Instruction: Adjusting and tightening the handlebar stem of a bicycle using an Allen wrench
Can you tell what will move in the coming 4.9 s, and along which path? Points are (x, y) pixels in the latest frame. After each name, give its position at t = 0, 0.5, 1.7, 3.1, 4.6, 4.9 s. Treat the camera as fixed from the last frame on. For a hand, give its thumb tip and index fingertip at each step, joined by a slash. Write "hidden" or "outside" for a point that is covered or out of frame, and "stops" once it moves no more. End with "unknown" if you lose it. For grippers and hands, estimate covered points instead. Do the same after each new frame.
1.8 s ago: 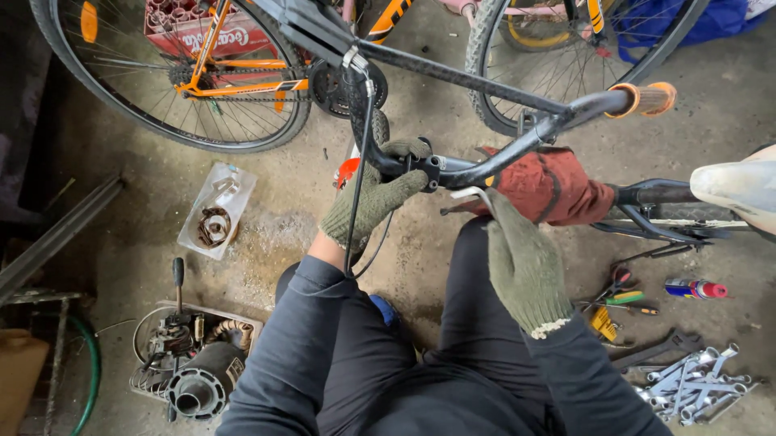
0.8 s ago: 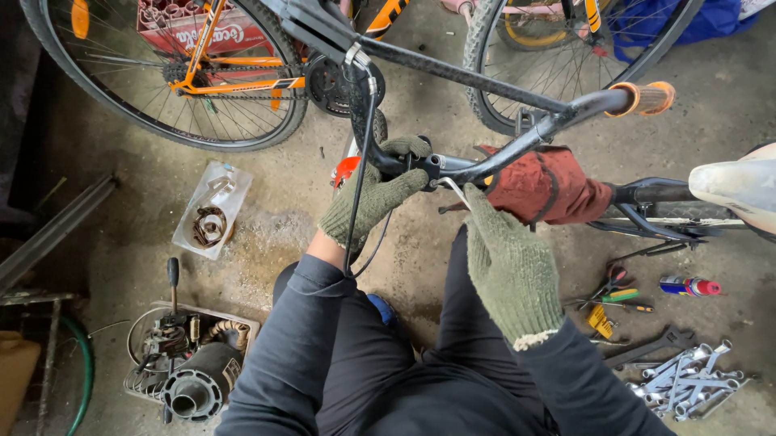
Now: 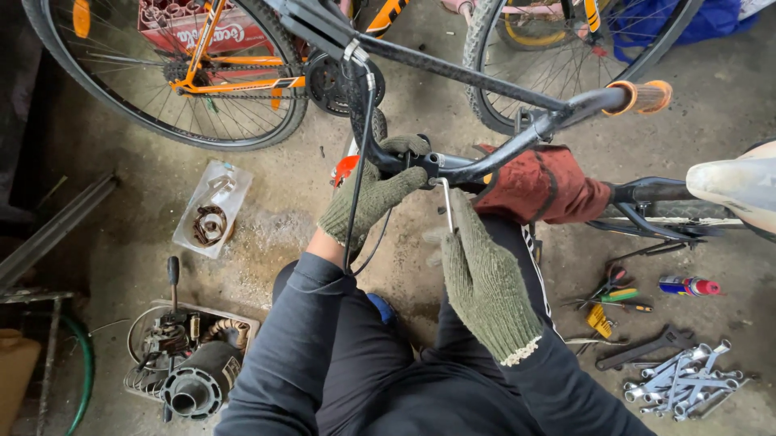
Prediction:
silver Allen wrench: (450, 218) (410, 237) (536, 122) (531, 116) (552, 179) (476, 200)
left hand: (430, 176)/(422, 145) (439, 170)/(423, 141) (430, 166)/(424, 142) (381, 86)/(378, 116) (385, 88)/(380, 109) (384, 88)/(381, 98)
right hand: (444, 248)/(453, 196) (406, 224)/(410, 193) (487, 161)/(505, 145) (487, 155)/(494, 145) (506, 205)/(503, 184) (479, 227)/(474, 209)

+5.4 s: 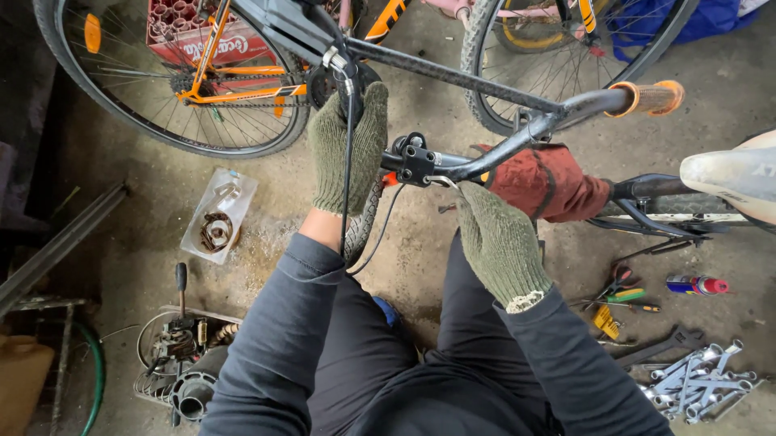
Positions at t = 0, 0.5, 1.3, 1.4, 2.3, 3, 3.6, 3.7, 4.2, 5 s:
silver Allen wrench: (453, 187) (451, 187) (448, 193) (448, 199) (434, 226) (438, 187) (445, 176) (443, 182) (477, 186) (480, 185)
left hand: (379, 96)/(375, 103) (380, 95)/(378, 108) (379, 95)/(376, 112) (379, 94)/(376, 112) (377, 96)/(374, 110) (377, 95)/(374, 108) (380, 96)/(376, 115) stops
right hand: (458, 203)/(455, 179) (465, 203)/(459, 178) (454, 218)/(453, 193) (449, 221)/(451, 199) (426, 225)/(445, 171) (431, 197)/(430, 173) (459, 192)/(451, 160) (460, 193)/(452, 160) (454, 181)/(446, 146) (451, 183)/(445, 147)

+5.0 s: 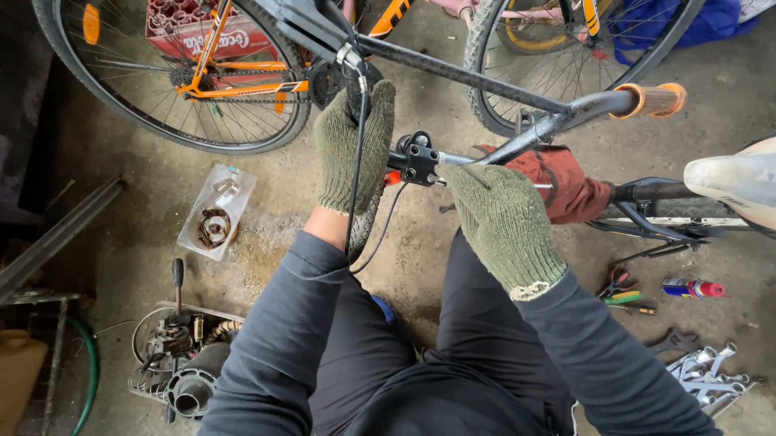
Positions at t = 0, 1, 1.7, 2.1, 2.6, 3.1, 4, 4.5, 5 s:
silver Allen wrench: (485, 183) (405, 241) (444, 174) (481, 191) (488, 178) (442, 181) (446, 180) (439, 176) (485, 179)
right hand: (456, 180)/(451, 144) (418, 204)/(424, 161) (459, 188)/(462, 162) (455, 185)/(457, 156) (449, 173)/(449, 139) (441, 196)/(442, 155) (449, 190)/(448, 169) (448, 180)/(444, 156) (448, 190)/(436, 163)

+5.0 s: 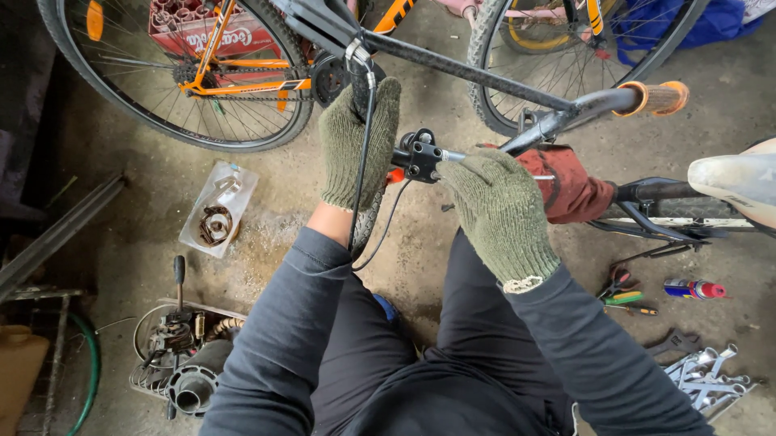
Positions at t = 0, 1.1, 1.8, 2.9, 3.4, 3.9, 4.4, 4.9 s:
silver Allen wrench: (491, 177) hidden (407, 248) (448, 172) (496, 180) (501, 180) (443, 177) (444, 178)
right hand: (453, 188)/(442, 161) (456, 188)/(449, 158) (433, 182)/(437, 147) (451, 183)/(455, 161) (446, 186)/(441, 173) (457, 196)/(437, 177) (442, 188)/(432, 165) (454, 192)/(446, 160)

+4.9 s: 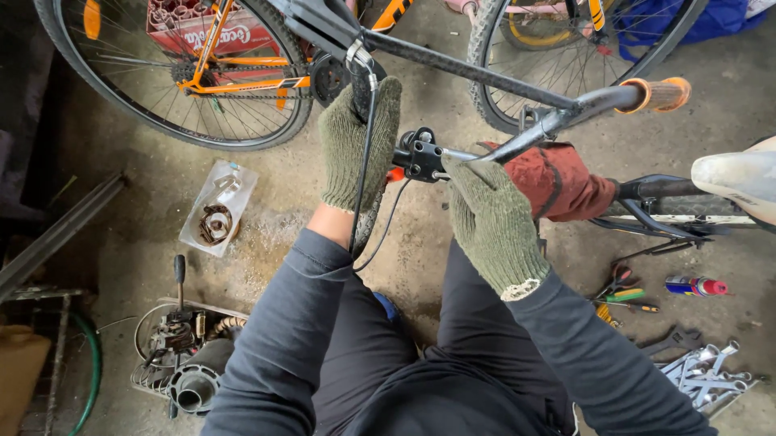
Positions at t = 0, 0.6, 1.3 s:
right hand: (455, 191)/(447, 159) (445, 188)/(443, 168) (445, 210)/(438, 193)

